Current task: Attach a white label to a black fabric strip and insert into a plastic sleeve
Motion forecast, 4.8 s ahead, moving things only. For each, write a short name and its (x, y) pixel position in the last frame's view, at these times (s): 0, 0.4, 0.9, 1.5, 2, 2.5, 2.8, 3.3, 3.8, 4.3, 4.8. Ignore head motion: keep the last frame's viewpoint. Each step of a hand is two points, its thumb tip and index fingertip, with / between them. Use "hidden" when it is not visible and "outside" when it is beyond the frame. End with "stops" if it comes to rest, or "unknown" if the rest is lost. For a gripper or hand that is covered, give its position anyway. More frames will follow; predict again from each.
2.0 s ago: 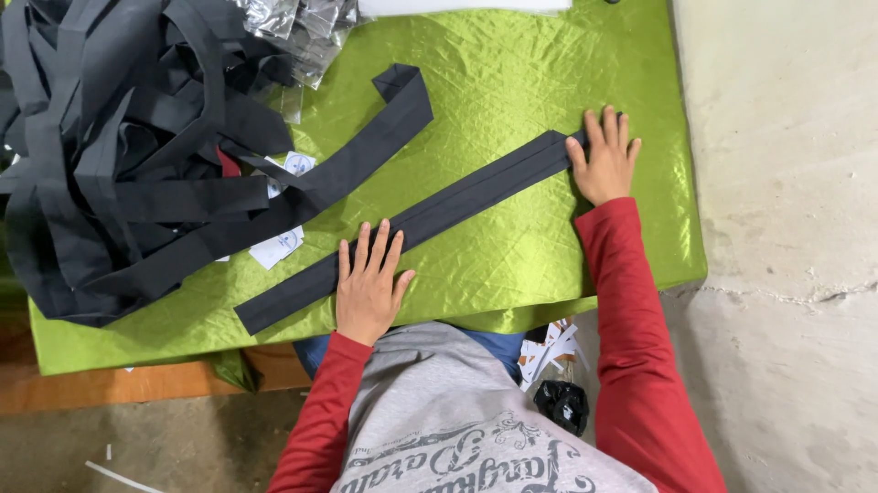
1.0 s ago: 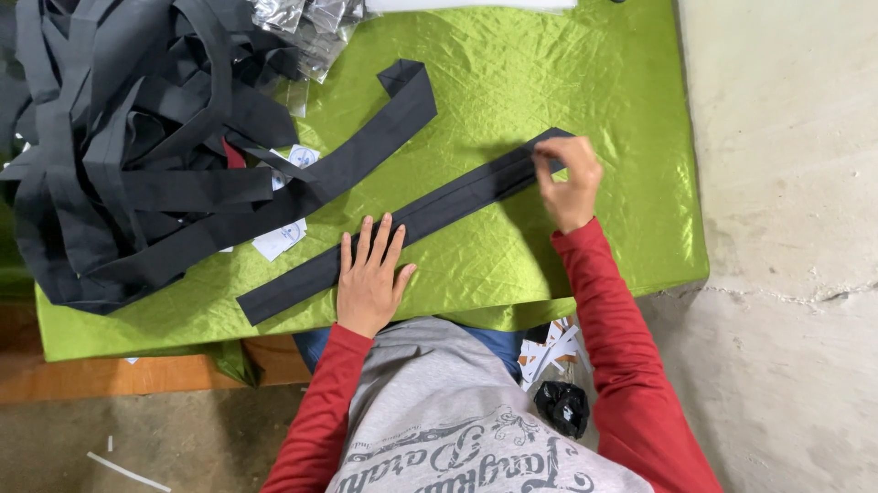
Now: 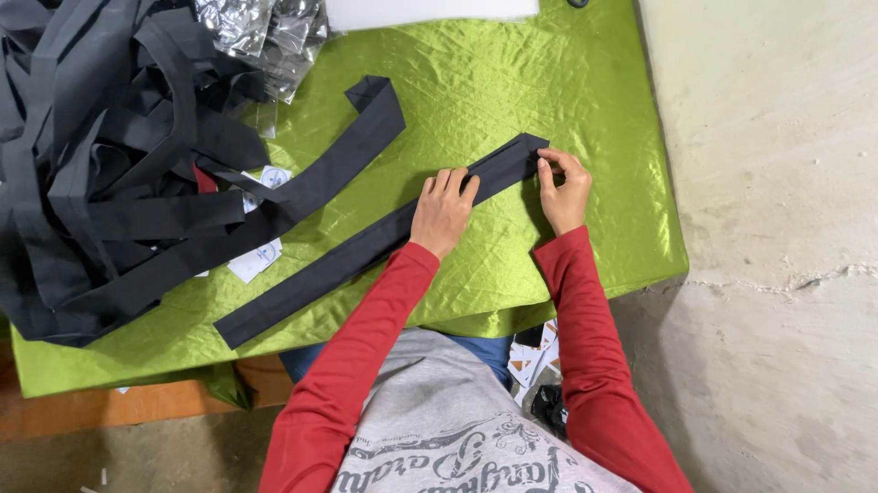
black fabric strip (necktie): (390, 236) (392, 233) (395, 237) (382, 242) (383, 242) (373, 217) (395, 237) (406, 234) stops
left hand: (461, 197)/(474, 180) (474, 223)/(473, 199) (476, 233)/(476, 204) (470, 239)/(476, 203) (245, 321)/(226, 295) (213, 317)/(210, 295) (244, 324)/(241, 302) (297, 295)/(280, 279) (325, 284)/(315, 264) (360, 282)/(352, 252) (367, 286)/(360, 252)
right hand: (542, 160)/(539, 152) (537, 160)/(536, 151) (536, 160)/(554, 125) (503, 164)/(503, 136) (512, 170)/(513, 142) (544, 157)/(542, 151) (541, 180)/(540, 174) (540, 189)/(533, 168) (510, 204)/(494, 181) (473, 219)/(468, 181) (518, 171)/(537, 136)

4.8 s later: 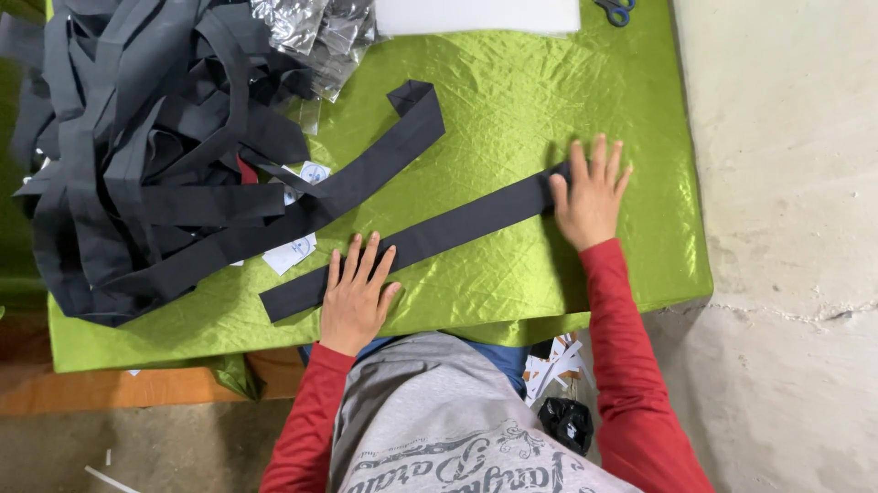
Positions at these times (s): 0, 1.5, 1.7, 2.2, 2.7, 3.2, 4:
black fabric strip (necktie): (439, 234) (433, 236) (423, 203) (431, 250) stops
left hand: (399, 281)/(394, 247) (281, 304)/(280, 277) (245, 295)/(255, 282) (257, 327)/(270, 318) (285, 309)/(251, 294) (298, 313)/(294, 304) (383, 291)/(392, 282)
right hand: (554, 178)/(575, 144) (577, 182)/(571, 161) (588, 165)/(585, 160) (593, 209)/(580, 192) (558, 217)/(546, 199) (556, 215)/(547, 195) (542, 218)/(543, 195)

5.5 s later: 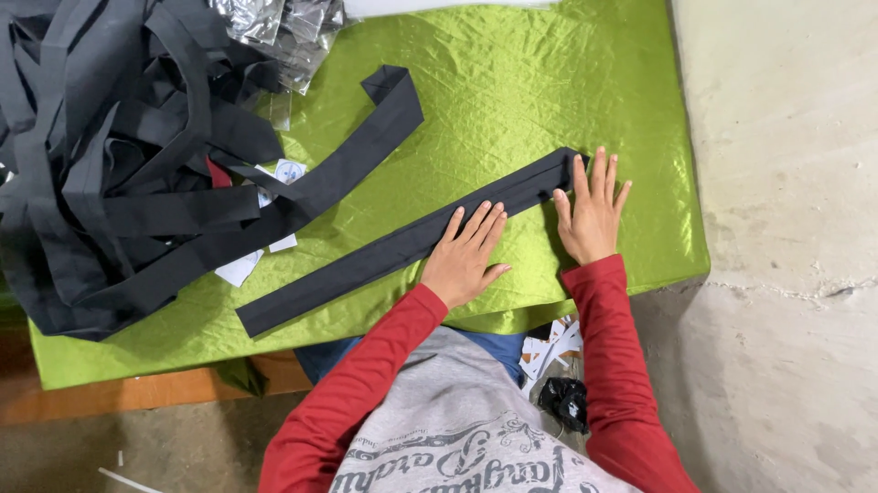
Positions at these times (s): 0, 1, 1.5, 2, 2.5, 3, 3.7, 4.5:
black fabric strip (necktie): (414, 242) (417, 234) (437, 226) (496, 186) (504, 181) (512, 163) (478, 148) (453, 177)
left hand: (511, 267)/(505, 216) (269, 311)/(233, 299) (293, 312)/(250, 285) (434, 259)/(431, 221) (460, 249)/(464, 225) (527, 207)/(513, 164) (472, 156)/(473, 123) (429, 135)/(438, 121)
right hand: (557, 193)/(576, 159) (383, 290)/(371, 275) (323, 301)/(311, 284) (542, 154)/(539, 169) (569, 150)/(601, 130) (569, 157)/(588, 133) (535, 142)/(516, 135) (469, 132)/(464, 110)

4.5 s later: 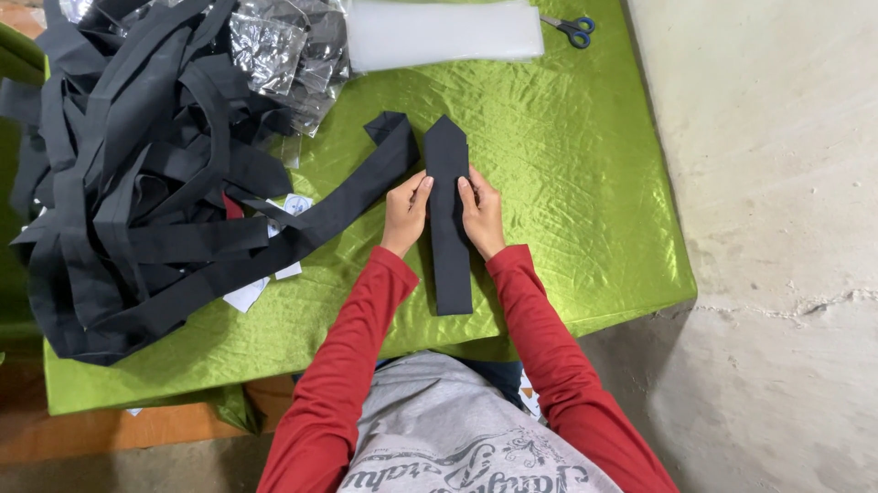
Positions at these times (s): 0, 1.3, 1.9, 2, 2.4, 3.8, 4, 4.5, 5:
black fabric strip (necktie): (449, 216) (444, 238) (443, 245) (443, 247) (440, 250) (436, 230) (442, 225) (446, 225) (445, 242)
left hand: (426, 179)/(435, 166) (451, 203)/(446, 176) (452, 209)/(449, 183) (453, 207)/(450, 189) (448, 210)/(447, 182) (441, 199)/(435, 177) (464, 260)/(457, 242) (434, 350)/(444, 346) (457, 234)/(456, 217)
right hand: (462, 176)/(457, 157) (458, 186)/(458, 172) (473, 145)/(471, 168) (427, 184)/(439, 165) (459, 147)/(451, 157) (437, 167)/(441, 184) (439, 159)/(444, 176) (439, 157)/(446, 174) (456, 157)/(460, 175)

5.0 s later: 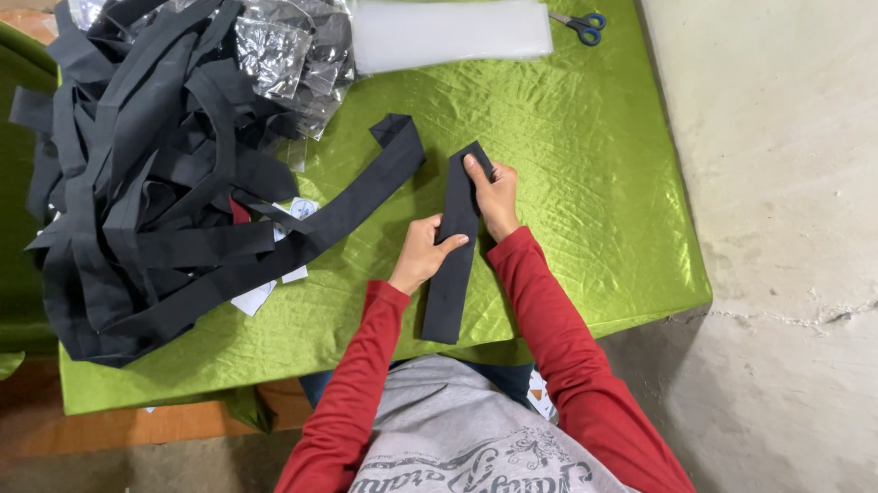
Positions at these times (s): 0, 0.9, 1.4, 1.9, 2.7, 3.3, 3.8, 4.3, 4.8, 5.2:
black fabric strip (necktie): (456, 244) (457, 240) (454, 239) (455, 236) (456, 250) (453, 226) (448, 220) (455, 219) (482, 190) (453, 208)
left hand: (468, 236)/(466, 219) (446, 329)/(451, 332) (452, 196)/(447, 185) (460, 203)/(457, 200) (469, 216)/(464, 218) (449, 193)/(445, 192) (436, 188)/(434, 189) (469, 225)/(466, 227) (422, 257)/(426, 247) (435, 151)/(443, 173)
right hand: (467, 159)/(471, 177) (452, 162)/(467, 170) (452, 162)/(461, 166) (538, 133)/(536, 122) (472, 159)/(465, 162) (452, 190)/(446, 185) (492, 332)/(479, 313) (460, 164)/(451, 176) (490, 137)/(482, 157) (437, 201)/(442, 206)

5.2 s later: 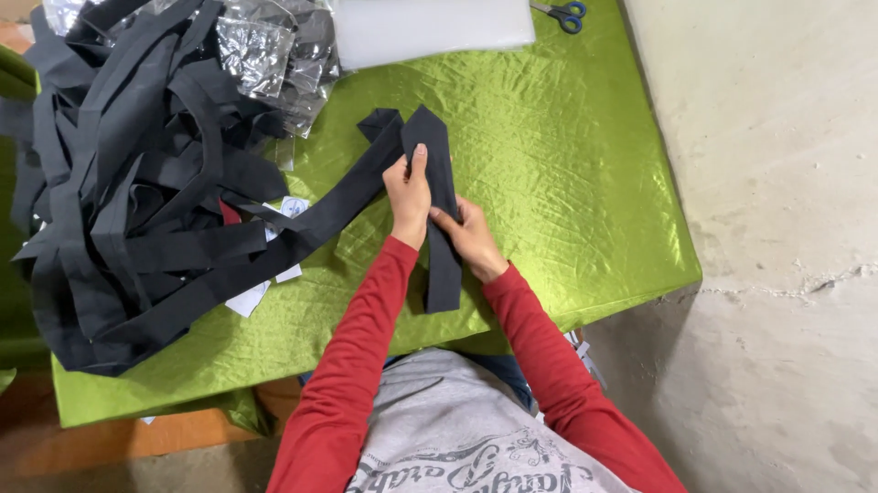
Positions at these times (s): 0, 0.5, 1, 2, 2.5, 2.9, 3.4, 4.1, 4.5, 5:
small white label: (288, 274) (288, 274) (288, 274) (288, 274) (288, 274) (287, 246) (288, 247) (460, 166) (455, 164) (453, 175)
left hand: (420, 151)/(429, 173) (409, 171)/(419, 175) (436, 203)/(443, 202) (435, 235)/(424, 214) (315, 254)/(299, 239) (301, 251)/(289, 252) (289, 256)/(290, 260) (451, 167)/(457, 171) (452, 168)/(454, 170) (454, 168)/(448, 178)
right hand: (424, 201)/(430, 206) (480, 282)/(474, 271) (439, 177)/(441, 186) (459, 153)/(449, 147) (515, 158)/(505, 158) (507, 159)/(499, 159) (501, 161)/(494, 159) (474, 161)/(465, 161) (459, 155)/(462, 165) (456, 168)/(458, 171)

